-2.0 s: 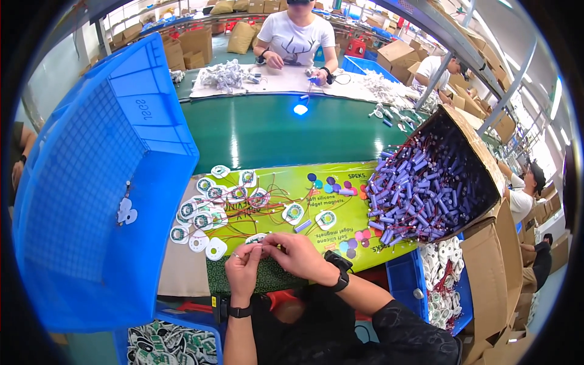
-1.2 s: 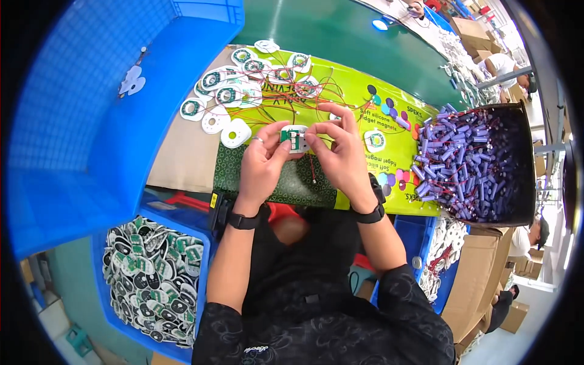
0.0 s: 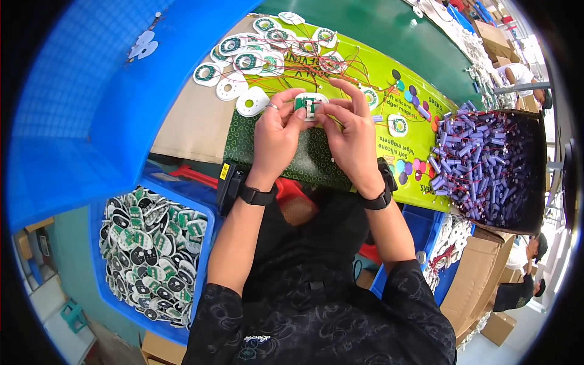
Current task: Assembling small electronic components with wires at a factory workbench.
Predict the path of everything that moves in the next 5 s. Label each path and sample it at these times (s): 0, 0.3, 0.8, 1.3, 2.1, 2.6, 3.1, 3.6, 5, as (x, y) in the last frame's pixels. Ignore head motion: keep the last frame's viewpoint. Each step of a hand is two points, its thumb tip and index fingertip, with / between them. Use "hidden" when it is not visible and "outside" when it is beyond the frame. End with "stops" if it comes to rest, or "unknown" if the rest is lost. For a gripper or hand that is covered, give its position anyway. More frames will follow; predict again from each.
white housing with green circuit board: (310, 106) (311, 105) (309, 106) (365, 68) outside (368, 11) (368, 11) (368, 11) hidden
purple battery with wires: hidden hidden hidden (340, 112) (379, 7) (387, 20) (387, 20) (387, 20) hidden
white LED module with wires: (398, 125) (398, 125) (398, 125) (406, 126) (419, 30) (421, 35) (421, 35) (421, 35) hidden
white housing with green circuit board: hidden hidden hidden hidden hidden hidden hidden (165, 243) (318, 123)
left hand: (303, 109)/(303, 91) (303, 109)/(303, 90) (306, 110)/(305, 91) (361, 71)/(357, 49) outside (341, 10)/(324, 0) (138, 229)/(134, 222) (175, 247)/(159, 233) (324, 131)/(318, 106)
right hand: (321, 116)/(321, 110) (322, 116)/(322, 109) (320, 117)/(317, 112) (394, 151)/(395, 142) (371, 165)/(376, 156) (376, 168)/(379, 158) (381, 162)/(380, 154) (384, 160)/(383, 153) (392, 122)/(390, 118)

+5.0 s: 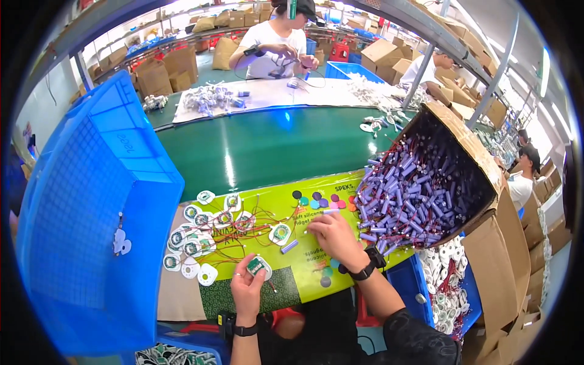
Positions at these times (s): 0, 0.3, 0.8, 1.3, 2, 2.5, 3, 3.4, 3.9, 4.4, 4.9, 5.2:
purple battery with wires: (331, 212) (321, 220) (316, 266) hidden hidden hidden (298, 266) hidden hidden hidden hidden hidden
left hand: (264, 271)/(253, 255) (265, 268)/(254, 253) (268, 266)/(254, 248) (265, 265)/(254, 251) (268, 266)/(271, 264) (268, 270)/(271, 269) (259, 264)/(254, 247) (262, 267)/(245, 249) (263, 265)/(258, 253) (265, 265)/(265, 262) (259, 263)/(255, 251) (260, 262)/(256, 251)
right hand: (314, 232)/(311, 229) (293, 243)/(289, 238) (303, 249)/(303, 244) (282, 258)/(281, 254) (278, 267)/(275, 261) (280, 269)/(279, 264) (283, 255)/(282, 250) (271, 272)/(271, 269) (277, 260)/(277, 256) (274, 264)/(273, 260) stops

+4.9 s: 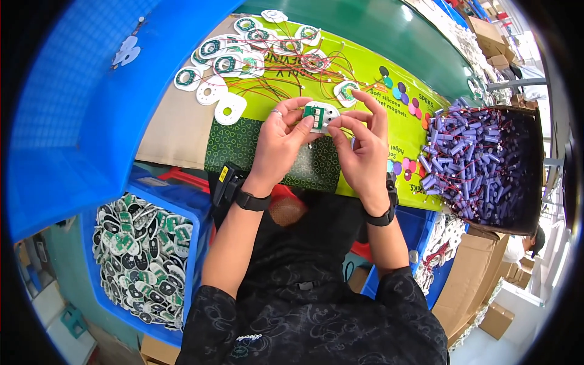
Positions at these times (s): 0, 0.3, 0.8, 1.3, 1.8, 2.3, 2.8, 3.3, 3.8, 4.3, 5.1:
white housing with green circuit board: (320, 117) (322, 117) (318, 114) (313, 123) (313, 105) (314, 111) (316, 108) (323, 125) (322, 138) (319, 132) (322, 127)
purple battery with wires: hidden hidden hidden hidden hidden hidden hidden (353, 135) (341, 148) (336, 149) (335, 148)
white LED module with wires: (316, 60) (316, 60) (316, 60) (316, 60) (316, 60) (316, 60) (316, 60) (316, 60) (331, 69) (349, 74) (362, 76)
left hand: (310, 118)/(310, 101) (313, 117)/(312, 102) (310, 116)/(309, 101) (305, 128)/(303, 111) (303, 110)/(300, 92) (305, 112)/(301, 97) (309, 110)/(306, 93) (313, 125)/(314, 107) (305, 134)/(313, 114) (305, 130)/(310, 110) (310, 126)/(314, 107)
right hand: (333, 132)/(335, 125) (331, 132)/(332, 124) (328, 125)/(329, 118) (328, 136)/(325, 127) (325, 120)/(324, 111) (325, 124)/(324, 115) (325, 121)/(322, 113) (386, 87)/(389, 81) (405, 93)/(407, 92) (403, 104)/(404, 88) (466, 83)/(463, 83)

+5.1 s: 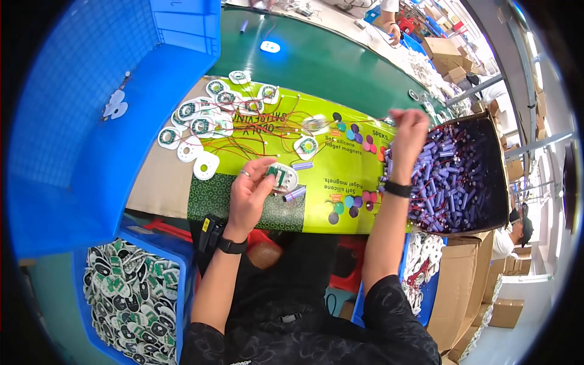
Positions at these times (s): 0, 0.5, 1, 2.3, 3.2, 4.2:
white housing with green circuit board: (282, 177) (271, 170) (274, 165) (273, 165) outside (305, 73)
purple battery with wires: (295, 193) (290, 197) (291, 196) (289, 196) (360, 48) (328, 75)
white LED module with wires: (316, 125) (333, 148) (332, 155) (332, 155) (342, 84) (350, 69)
left hand: (271, 177)/(273, 160) (265, 178)/(273, 172) (275, 174)/(279, 169) (268, 165)/(270, 150) outside (87, 322)/(78, 295)
right hand: (409, 110)/(407, 110) (304, 167)/(307, 151) (288, 175)/(288, 170) (285, 167)/(281, 159) (319, 205)/(321, 197) (326, 201)/(324, 194)

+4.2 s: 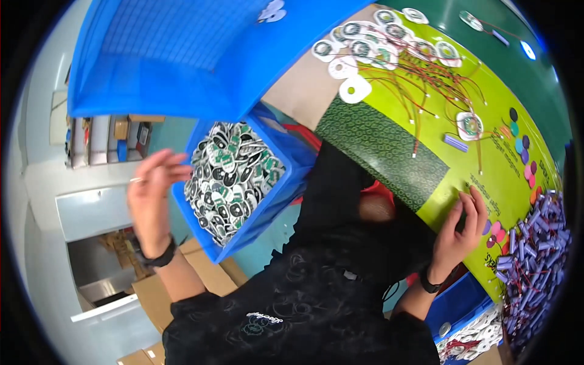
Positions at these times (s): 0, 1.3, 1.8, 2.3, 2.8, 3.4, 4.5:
white housing with green circuit board: hidden (411, 115) (418, 124) (423, 132) (430, 137) stops
purple battery with wires: (455, 143) (455, 143) (461, 212) (478, 213) hidden hidden hidden
left hand: (159, 170)/(168, 149) (412, 124)/(408, 91) (418, 134)/(418, 107) (419, 136)/(428, 131) (430, 148)/(436, 143) (425, 142)/(432, 140) (420, 129)/(430, 118)
right hand: (462, 204)/(464, 195) (483, 174)/(489, 158) (469, 218)/(470, 206) (501, 200)/(506, 208) (444, 172)/(448, 172) (435, 154)/(439, 146) (435, 154)/(437, 145)

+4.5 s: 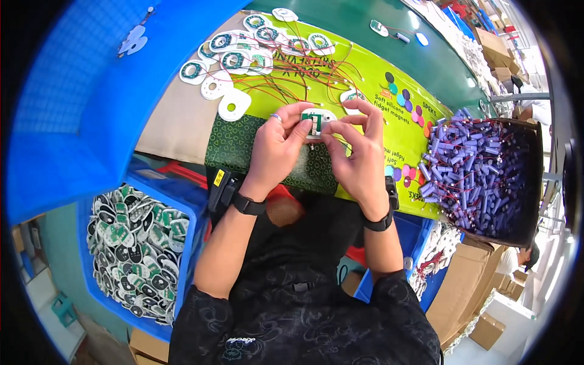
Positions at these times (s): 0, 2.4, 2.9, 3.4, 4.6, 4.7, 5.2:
white housing with green circuit board: (318, 123) (316, 129) (318, 128) (322, 134) (315, 118) (324, 117) (427, 3)
purple battery with wires: hidden (349, 167) (348, 167) (348, 168) (352, 168) (353, 168) (404, 54)
white LED module with wires: (353, 100) (378, 177) hidden hidden hidden hidden (400, 92)
left hand: (308, 120)/(313, 107) (308, 125)/(311, 111) (309, 123)/(319, 117) (319, 125)/(323, 120) (312, 121)/(316, 103) (310, 119)/(313, 99) outside
right hand: (330, 137)/(331, 128) (367, 173)/(366, 154) (363, 123)/(358, 113) (333, 134)/(334, 125) (330, 124)/(328, 117) (350, 126)/(350, 113) (384, 172)/(389, 164)

